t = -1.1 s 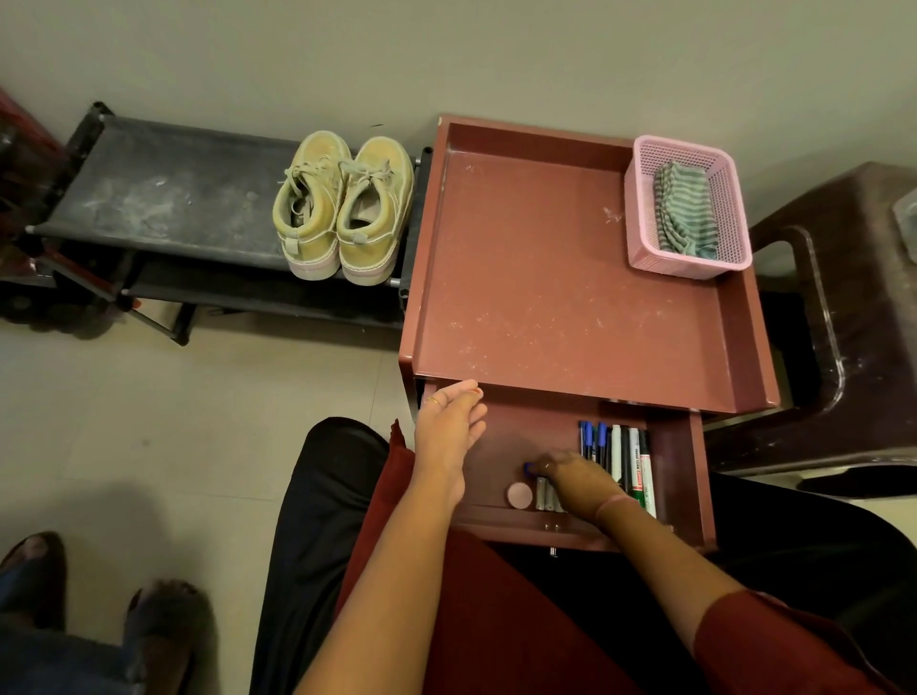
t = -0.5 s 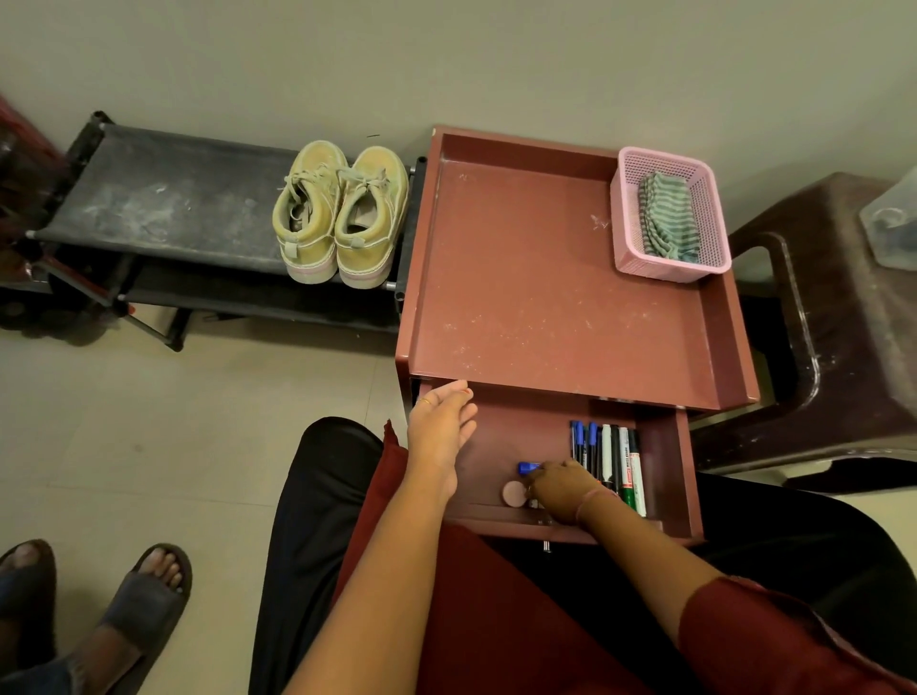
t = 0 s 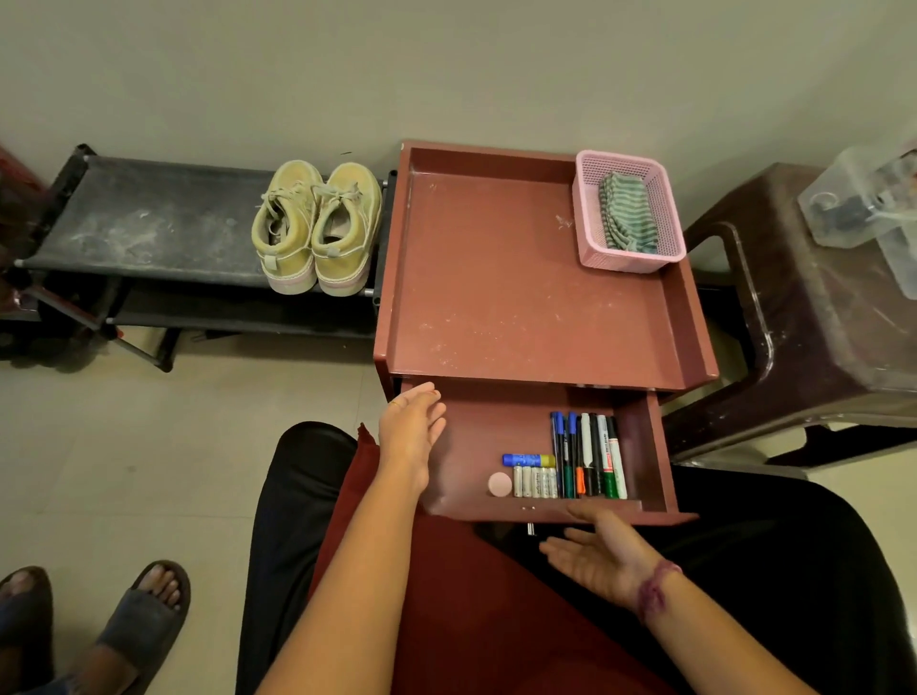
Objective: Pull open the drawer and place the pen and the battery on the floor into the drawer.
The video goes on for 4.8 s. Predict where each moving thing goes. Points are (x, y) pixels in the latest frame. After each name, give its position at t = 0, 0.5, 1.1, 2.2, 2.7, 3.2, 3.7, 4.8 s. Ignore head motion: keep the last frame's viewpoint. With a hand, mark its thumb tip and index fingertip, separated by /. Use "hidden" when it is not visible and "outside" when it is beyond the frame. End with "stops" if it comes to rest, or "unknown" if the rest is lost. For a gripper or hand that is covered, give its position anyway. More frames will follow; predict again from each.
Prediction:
reddish-brown drawer: (536, 453) (537, 448) (533, 421) (531, 401) (530, 400) (522, 394) stops
left hand: (435, 394)/(435, 384) (434, 396)/(437, 389) (472, 414)/(476, 449) (442, 380)/(446, 409) (442, 382)/(448, 411) (445, 371)/(451, 391) (445, 374)/(450, 388) (444, 361)/(453, 387)
right hand: (561, 514)/(553, 534) (571, 493)/(554, 512) (570, 439)/(552, 461) (592, 394)/(559, 414) (600, 397)/(569, 416) (614, 379)/(571, 399) (610, 377)/(570, 389) (628, 370)/(574, 394)

